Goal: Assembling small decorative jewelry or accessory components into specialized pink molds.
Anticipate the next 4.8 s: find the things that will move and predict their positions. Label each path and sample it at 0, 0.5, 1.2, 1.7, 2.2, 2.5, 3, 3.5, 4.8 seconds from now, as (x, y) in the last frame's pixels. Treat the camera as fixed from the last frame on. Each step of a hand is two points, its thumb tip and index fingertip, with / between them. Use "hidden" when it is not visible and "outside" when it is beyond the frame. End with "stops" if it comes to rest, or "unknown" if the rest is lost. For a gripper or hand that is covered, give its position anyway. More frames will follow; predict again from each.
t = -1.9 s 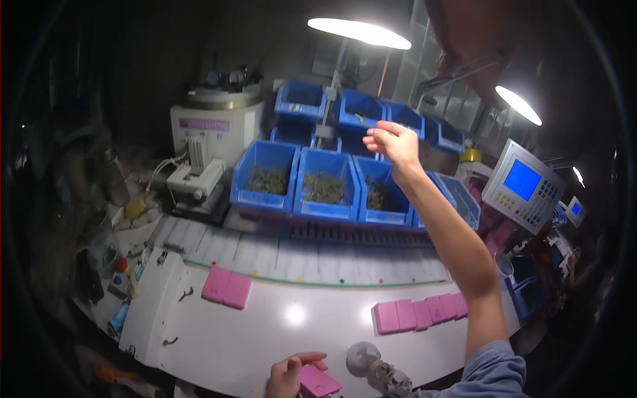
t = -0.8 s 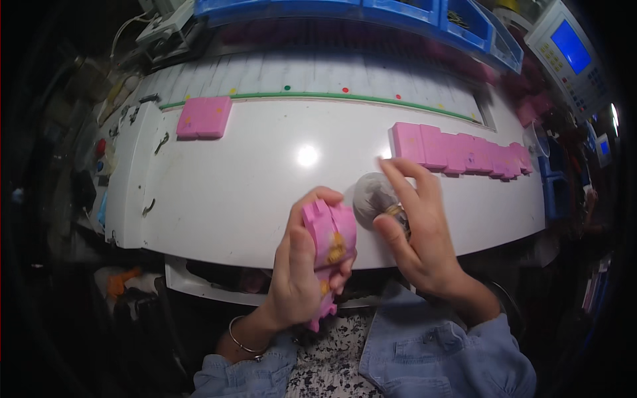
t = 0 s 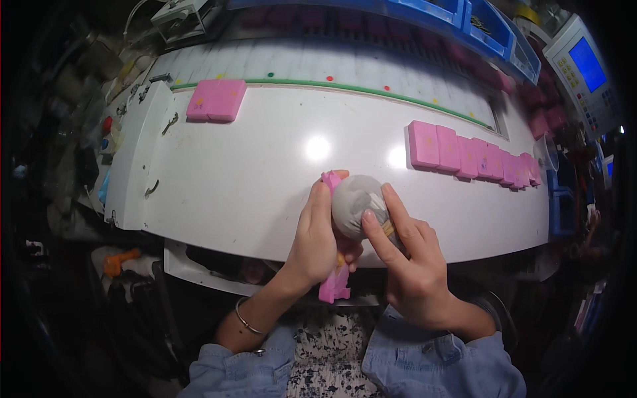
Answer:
gray cloth powder pouch tied with rubber bands: (366, 211) (377, 208) (383, 210) (375, 207) (359, 233) (387, 191) (400, 207) stops
pink rubber mold: (335, 244) (342, 239) (351, 239) (352, 234) (343, 201) (358, 204) (366, 218) (247, 123) hidden
pink rubber mold with yellow mark: (227, 100) (227, 100) (227, 100) (227, 100) (227, 100) (227, 100) (227, 100) (227, 100) (333, 197)
left hand: (316, 180)/(344, 176) (324, 177)/(353, 177) (333, 175)/(361, 175) (332, 174)/(350, 164) (314, 178)/(332, 158) (308, 182)/(360, 191) (360, 235)/(352, 198) (226, 110)/(255, 131) (327, 188)/(351, 206)
right hand: (388, 258)/(372, 215) (388, 255)/(380, 215) (389, 250)/(387, 215) (400, 251)/(385, 211) (402, 275)/(369, 231) (393, 250)/(397, 190) (364, 235)/(374, 209) (304, 205)/(321, 161) (330, 229)/(354, 163)

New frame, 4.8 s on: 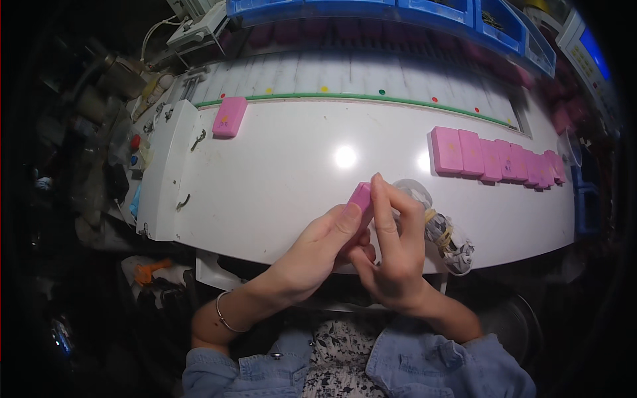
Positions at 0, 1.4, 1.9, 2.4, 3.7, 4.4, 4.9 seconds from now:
pink rubber mold with yellow mark: (358, 211) (363, 260) (371, 289) (373, 290) (362, 299) (360, 288) (378, 257)
olive green wax flower piece with stem: hidden (368, 247) (371, 255) (371, 264) (368, 270) (368, 259) (413, 134)
left hand: (353, 203)/(377, 218) (348, 213)/(382, 249) (382, 265)/(385, 248) (386, 271)/(389, 260) (380, 283)/(381, 277) (379, 271)/(382, 262) (385, 210)/(396, 210)
right hand: (356, 241)/(377, 178) (381, 243)/(386, 236) (401, 263)/(407, 242) (398, 270)/(411, 257) (391, 288)/(402, 272) (404, 287)/(407, 287) (439, 138)/(437, 135)

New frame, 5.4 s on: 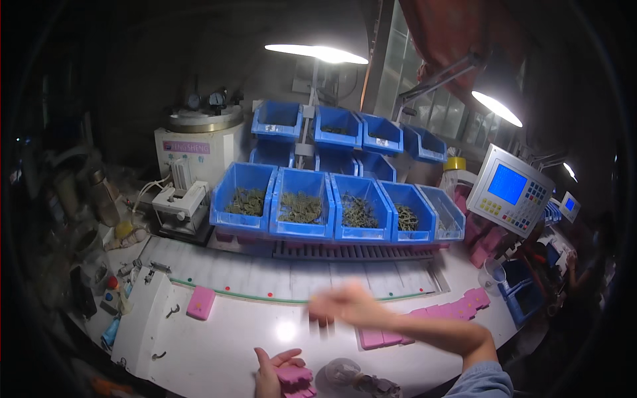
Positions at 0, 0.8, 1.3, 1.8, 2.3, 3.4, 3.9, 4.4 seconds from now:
gray cloth powder pouch tied with rubber bands: (356, 379) (329, 375) (323, 371) (341, 368) (358, 374) (332, 373) (327, 377) (324, 395)
pink rubber mold with yellow mark: (296, 381) (304, 391) (312, 388) (288, 377) outside (309, 392) (316, 394) (316, 376)
left hand: (270, 349)/(300, 350) (281, 363)/(315, 375) (288, 360)/(320, 373) (285, 378)/(281, 354) (320, 394)/(335, 365) (293, 363)/(318, 365) (298, 360)/(316, 358) (303, 370)/(302, 350)
right hand: (310, 306)/(307, 314) (348, 395)/(330, 380) (346, 395)/(325, 377) (363, 388)/(342, 366) (324, 367)/(303, 383) outside/(332, 376) (349, 397)/(329, 378) outside/(324, 393)

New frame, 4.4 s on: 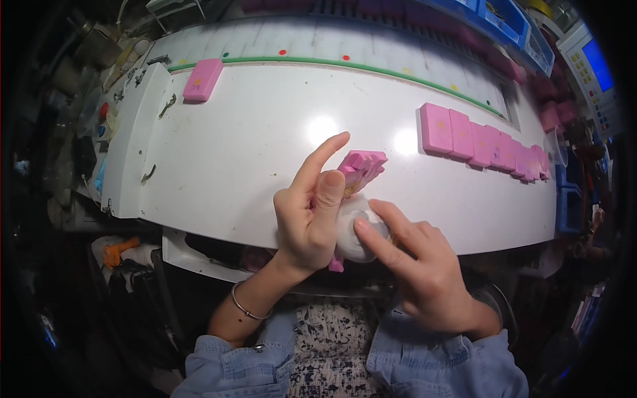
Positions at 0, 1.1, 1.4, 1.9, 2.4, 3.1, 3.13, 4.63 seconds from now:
gray cloth powder pouch tied with rubber bands: (360, 230) (416, 210) stops
pink rubber mold with yellow mark: (353, 189) (346, 187) (235, 85) (179, 36) hidden hidden hidden hidden
pink rubber mold with blue writing: (202, 80) (202, 80) (202, 80) (202, 80) (281, 136) (333, 201) (334, 201) (349, 222)
left hand: (333, 173)/(337, 140) (337, 195)/(337, 162) (218, 72)/(243, 86) (187, 36)/(173, 38) (297, 131)/(299, 121) (354, 219)/(337, 175) (352, 217)/(336, 175) (330, 216)/(360, 190)
right hand: (398, 272)/(362, 226) (348, 208)/(354, 181) (303, 187)/(313, 136) (287, 203)/(280, 191) (302, 194)/(312, 130) (328, 227)/(370, 164) (328, 228)/(369, 164) (366, 252)/(392, 201)

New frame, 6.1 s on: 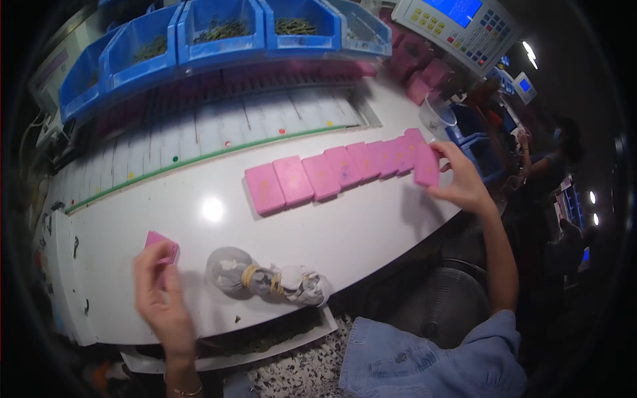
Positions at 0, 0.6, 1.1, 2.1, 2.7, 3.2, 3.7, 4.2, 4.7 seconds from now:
pink rubber mold: (427, 164) (214, 323) (210, 328) (226, 340) (226, 340) (223, 373) stops
olive green wax flower piece with stem: hidden hidden (225, 314) (228, 328) (229, 338) (250, 345) (261, 354) stops
left hand: (171, 269)/(161, 247) (202, 310)/(238, 290) (198, 315)/(243, 298) (196, 309)/(253, 324) (200, 309)/(253, 328) (250, 367)/(235, 331) (270, 372)/(239, 345) (265, 372)/(238, 347) (261, 366)/(240, 346)
right hand: (431, 192)/(431, 150) (240, 337)/(205, 298) (243, 351)/(228, 326) (234, 295)/(228, 298) (229, 323)/(236, 324) (266, 346)/(257, 335) (266, 354)/(262, 342) stops

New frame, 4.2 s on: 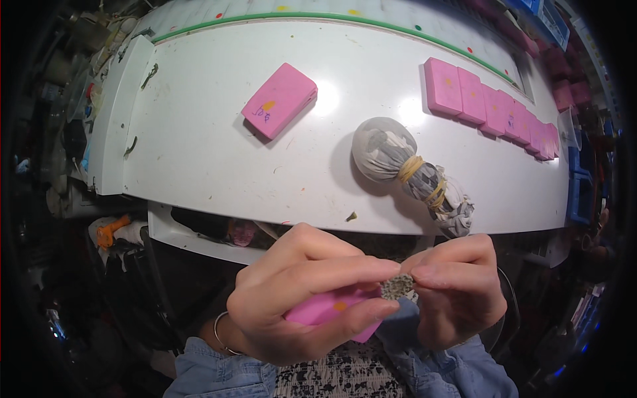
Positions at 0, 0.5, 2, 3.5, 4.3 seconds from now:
pink rubber mold: (336, 310) (336, 310) (338, 291) (324, 261) (253, 130)
olive green wax flower piece with stem: (398, 287) (397, 284) (364, 255) (333, 214) hidden
left hand: (392, 311)/(380, 266) (384, 300)/(389, 265) (367, 273)/(361, 252) (346, 221)/(350, 205) (213, 106)/(269, 113)
right hand: (391, 286)/(420, 270) (391, 283)/(418, 267) (382, 270)/(398, 251) (372, 229)/(367, 200) unknown

